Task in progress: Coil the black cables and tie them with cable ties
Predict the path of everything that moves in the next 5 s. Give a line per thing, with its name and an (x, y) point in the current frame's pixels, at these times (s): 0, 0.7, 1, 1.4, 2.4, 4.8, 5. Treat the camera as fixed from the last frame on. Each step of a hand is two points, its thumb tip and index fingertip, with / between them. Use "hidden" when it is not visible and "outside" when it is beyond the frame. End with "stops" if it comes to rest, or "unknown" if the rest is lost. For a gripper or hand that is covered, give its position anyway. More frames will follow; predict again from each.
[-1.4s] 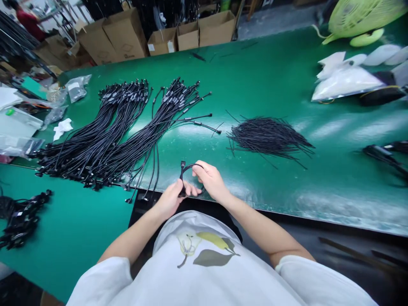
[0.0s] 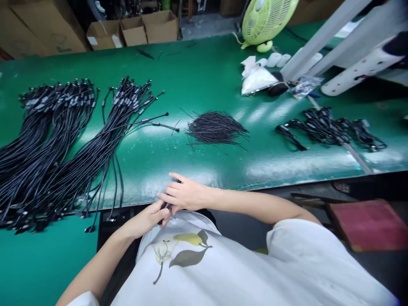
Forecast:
black cable with connectors: (166, 207) (163, 185) (162, 183) (171, 181) (160, 178) hidden (287, 137)
thin black cable tie: hidden hidden (226, 122) (219, 135) hidden hidden hidden
left hand: (172, 209)/(171, 214) (160, 191)/(162, 198) (164, 188)/(165, 195) (174, 185)/(177, 180) (165, 196)/(169, 186) (102, 141)/(100, 139) (99, 135)/(101, 137)
right hand: (170, 213)/(164, 198) (215, 120)/(215, 119) (224, 119)/(223, 122) (216, 138)/(214, 141) (163, 190)/(168, 190) unknown

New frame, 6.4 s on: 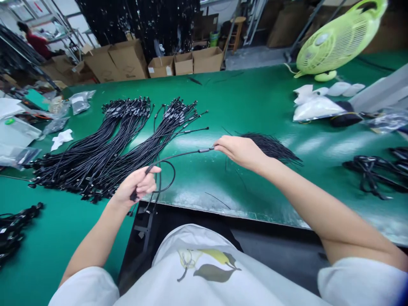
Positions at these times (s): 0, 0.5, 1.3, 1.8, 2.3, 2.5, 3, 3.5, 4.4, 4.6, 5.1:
black cable with connectors: (164, 167) (192, 179) (205, 190) (207, 198) (186, 175) (189, 175) (198, 185) (202, 189) (205, 209) (200, 209) (204, 195)
thin black cable tie: hidden hidden hidden hidden (227, 202) (227, 202) (217, 202) (217, 205) hidden hidden hidden
left hand: (145, 171)/(157, 170) (196, 183)/(199, 188) (207, 197)/(211, 196) (209, 199)/(211, 211) (187, 172)/(193, 180) (190, 174)/(194, 181) (200, 188)/(199, 197) (205, 192)/(203, 201) (213, 204)/(209, 214) (210, 200)/(211, 205) (209, 201)/(207, 186)
right hand: (216, 146)/(216, 146) (196, 176)/(200, 178) (212, 162)/(197, 170) (205, 165)/(200, 177) (194, 191)/(193, 187) (195, 198)/(188, 198) (226, 212)/(221, 209) (228, 213)/(223, 208) (209, 208)/(211, 210) (210, 200)/(209, 204) (210, 203)/(207, 200)

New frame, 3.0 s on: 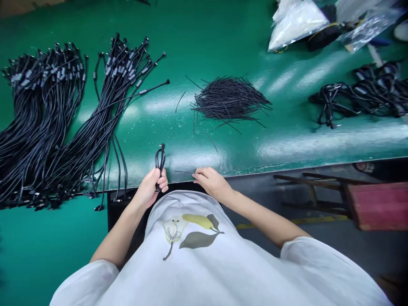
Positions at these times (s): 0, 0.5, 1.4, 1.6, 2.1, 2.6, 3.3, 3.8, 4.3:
black cable with connectors: (160, 164) (165, 167) (173, 185) (166, 188) (172, 170) (171, 168) (170, 166) (149, 140) (150, 165)
left hand: (162, 168)/(164, 176) (168, 170)/(170, 179) (180, 178)/(178, 188) (172, 179)/(177, 181) (178, 174)/(176, 158) (175, 178)/(175, 154) (170, 172)/(175, 166) (152, 144)/(162, 130) (147, 147)/(166, 155)
right hand: (196, 179)/(193, 177) (200, 179)/(194, 175) (175, 184)/(179, 184) (176, 176)/(176, 180) (177, 178)/(175, 174) (184, 167)/(179, 169) (178, 161)/(175, 168) (152, 140)/(156, 147) (160, 168)/(161, 172)

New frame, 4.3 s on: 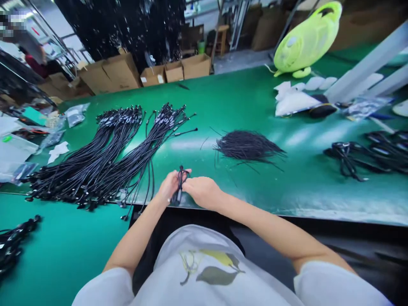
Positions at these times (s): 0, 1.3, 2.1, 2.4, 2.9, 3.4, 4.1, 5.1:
black cable with connectors: (180, 184) (201, 167) (257, 174) hidden hidden hidden hidden hidden
black cable with connectors: hidden hidden hidden (140, 149) (132, 152) (132, 128) (152, 151) (189, 169)
left hand: (181, 169)/(193, 178) (199, 165)/(206, 166) (189, 173)/(193, 165) (141, 147)/(141, 147) (123, 156)/(128, 156) (94, 138)/(97, 146) (111, 154)/(116, 156) (189, 176)/(191, 180)
right hand: (187, 187)/(187, 192) (205, 178)/(205, 165) (262, 183)/(255, 176) unknown

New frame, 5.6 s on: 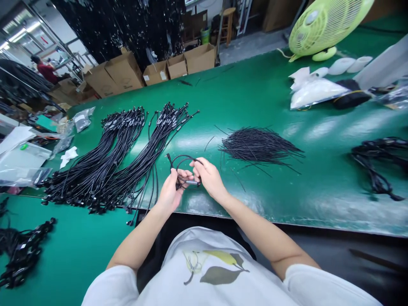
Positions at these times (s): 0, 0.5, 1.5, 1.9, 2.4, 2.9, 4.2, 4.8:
black cable with connectors: (182, 168) (189, 180) (191, 196) (198, 198) (193, 185) (173, 175) (162, 189) (158, 189)
left hand: (175, 168)/(184, 178) (181, 179)/(187, 188) (200, 201)/(208, 202) (199, 202)/(209, 203) (187, 188)/(197, 190) (155, 188)/(161, 190) (150, 196)/(164, 195) (152, 197)/(163, 195)
right hand: (194, 161)/(191, 166) (187, 169)/(187, 168) (187, 176)/(185, 187) (190, 170)/(186, 177) (199, 179)/(195, 180) (215, 171)/(213, 171) (180, 176)/(173, 157) (182, 161)/(178, 163)

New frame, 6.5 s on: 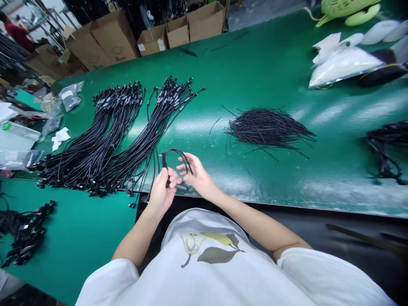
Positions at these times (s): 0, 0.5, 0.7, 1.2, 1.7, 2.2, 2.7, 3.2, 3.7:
black cable with connectors: (174, 163) (169, 160) (178, 159) (186, 173) (196, 184) (202, 196) (211, 207) (203, 161) (207, 160)
thin black cable tie: hidden hidden hidden hidden hidden hidden hidden (263, 131) (199, 165)
left hand: (167, 167)/(172, 177) (167, 163)/(174, 166) (170, 164)/(176, 174) (194, 179)/(197, 183) (193, 183)/(203, 196) (203, 190)/(199, 203) (208, 209)/(206, 210) (204, 169)/(201, 179) (207, 167)/(211, 165)
right hand: (180, 176)/(180, 159) (178, 173)/(175, 168) (188, 170)/(189, 151) (183, 165)/(181, 166) (187, 162)/(189, 167) (202, 196)/(200, 193) (213, 211)/(217, 215) (265, 133)/(261, 131) (207, 172)/(206, 174)

